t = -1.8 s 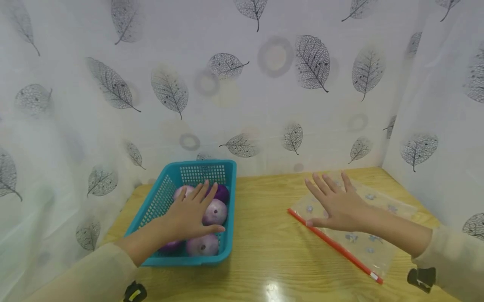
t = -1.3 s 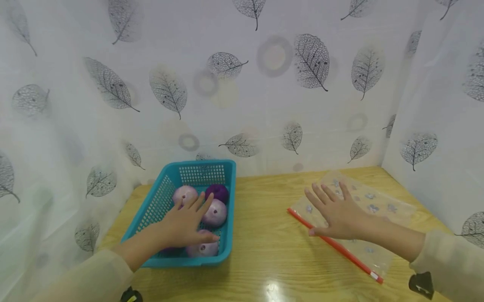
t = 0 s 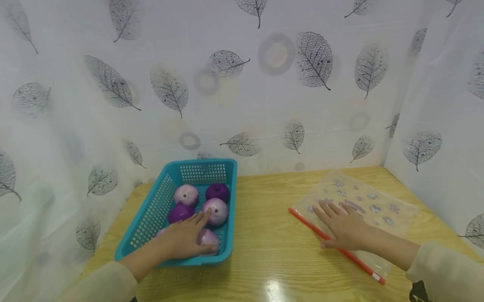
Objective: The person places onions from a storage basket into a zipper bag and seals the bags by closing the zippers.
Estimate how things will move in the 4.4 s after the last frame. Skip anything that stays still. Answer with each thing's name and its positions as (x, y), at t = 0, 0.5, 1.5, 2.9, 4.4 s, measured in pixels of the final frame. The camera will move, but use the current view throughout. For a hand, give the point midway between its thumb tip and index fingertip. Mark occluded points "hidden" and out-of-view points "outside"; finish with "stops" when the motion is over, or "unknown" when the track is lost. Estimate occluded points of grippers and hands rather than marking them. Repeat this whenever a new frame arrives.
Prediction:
clear zipper bag with red zip: (358, 218) (358, 218) (358, 218) (354, 210) (344, 198)
left hand: (213, 228) (213, 229) (213, 233) (212, 242) (209, 231)
right hand: (317, 227) (321, 229) (324, 237) (334, 222) (345, 186)

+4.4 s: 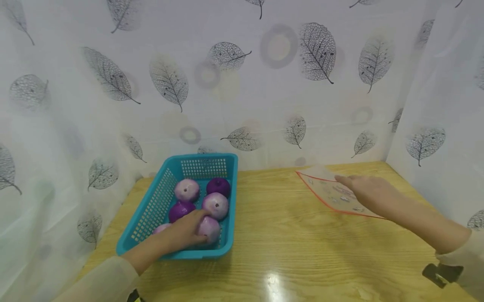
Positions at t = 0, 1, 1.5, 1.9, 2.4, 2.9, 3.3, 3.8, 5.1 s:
clear zipper bag with red zip: (346, 194) (348, 190) (348, 190) (346, 190) (342, 192) (341, 194) (338, 193) (336, 193) (344, 196)
purple and white onion: (207, 230) (209, 213) (210, 209) (212, 205) (221, 195) (236, 192) (251, 187) (275, 185) (325, 197)
left hand: (210, 226) (211, 210) (213, 206) (215, 202) (226, 194) (239, 191) (253, 189) (278, 188) (329, 198)
right hand: (347, 182) (350, 172) (351, 171) (349, 170) (346, 170) (345, 172) (343, 172) (340, 172) (339, 174)

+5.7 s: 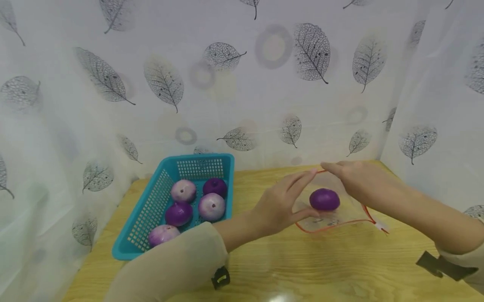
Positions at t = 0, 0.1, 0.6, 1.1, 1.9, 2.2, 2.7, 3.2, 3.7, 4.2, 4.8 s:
left hand: (317, 195) (314, 193) (301, 189) (281, 185) (252, 183) (241, 181) (227, 183) (223, 185) (221, 193) (218, 197) (220, 202)

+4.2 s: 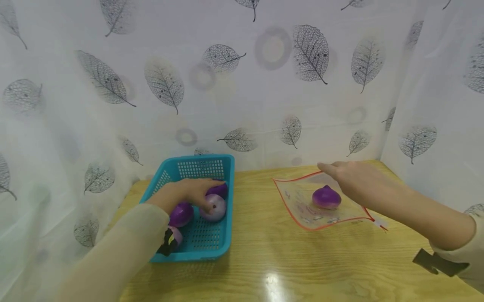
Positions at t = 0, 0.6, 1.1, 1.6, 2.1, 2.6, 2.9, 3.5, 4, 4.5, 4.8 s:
clear zipper bag with red zip: (328, 201) (328, 201) (329, 202) (327, 202) (326, 202) (324, 200) (325, 198) (331, 192) (333, 189) (337, 189) (339, 188)
purple and white onion: (213, 207) (213, 207) (213, 207) (213, 210) (212, 210) (209, 210) (207, 209) (206, 201) stops
left hand: (218, 198) (220, 203) (217, 207) (218, 209) (219, 213) (217, 212) (215, 212) (213, 203) stops
right hand: (330, 171) (330, 171) (331, 172) (329, 174) (327, 175) (327, 171) (328, 167) (331, 160) (329, 155) (334, 149) (335, 150)

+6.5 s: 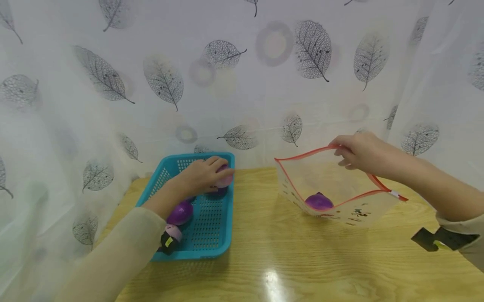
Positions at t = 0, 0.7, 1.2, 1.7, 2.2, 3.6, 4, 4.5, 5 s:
purple and white onion: (222, 176) (226, 175) (240, 158) (268, 157) (297, 162) (291, 197) stops
left hand: (228, 181) (233, 176) (246, 165) (273, 163) (302, 167) (294, 167) (276, 164) (260, 169) (243, 174)

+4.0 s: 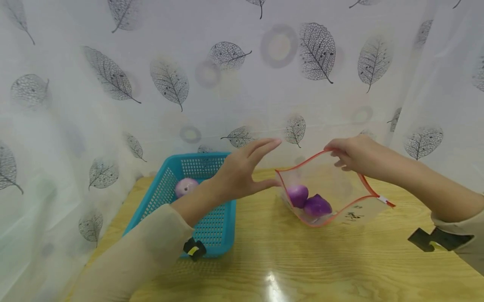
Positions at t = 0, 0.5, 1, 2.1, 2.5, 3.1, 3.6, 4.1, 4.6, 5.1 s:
left hand: (280, 164) (264, 169) (248, 174) (225, 193) (217, 202) (199, 216) (185, 221) (180, 227) (175, 237) (177, 241)

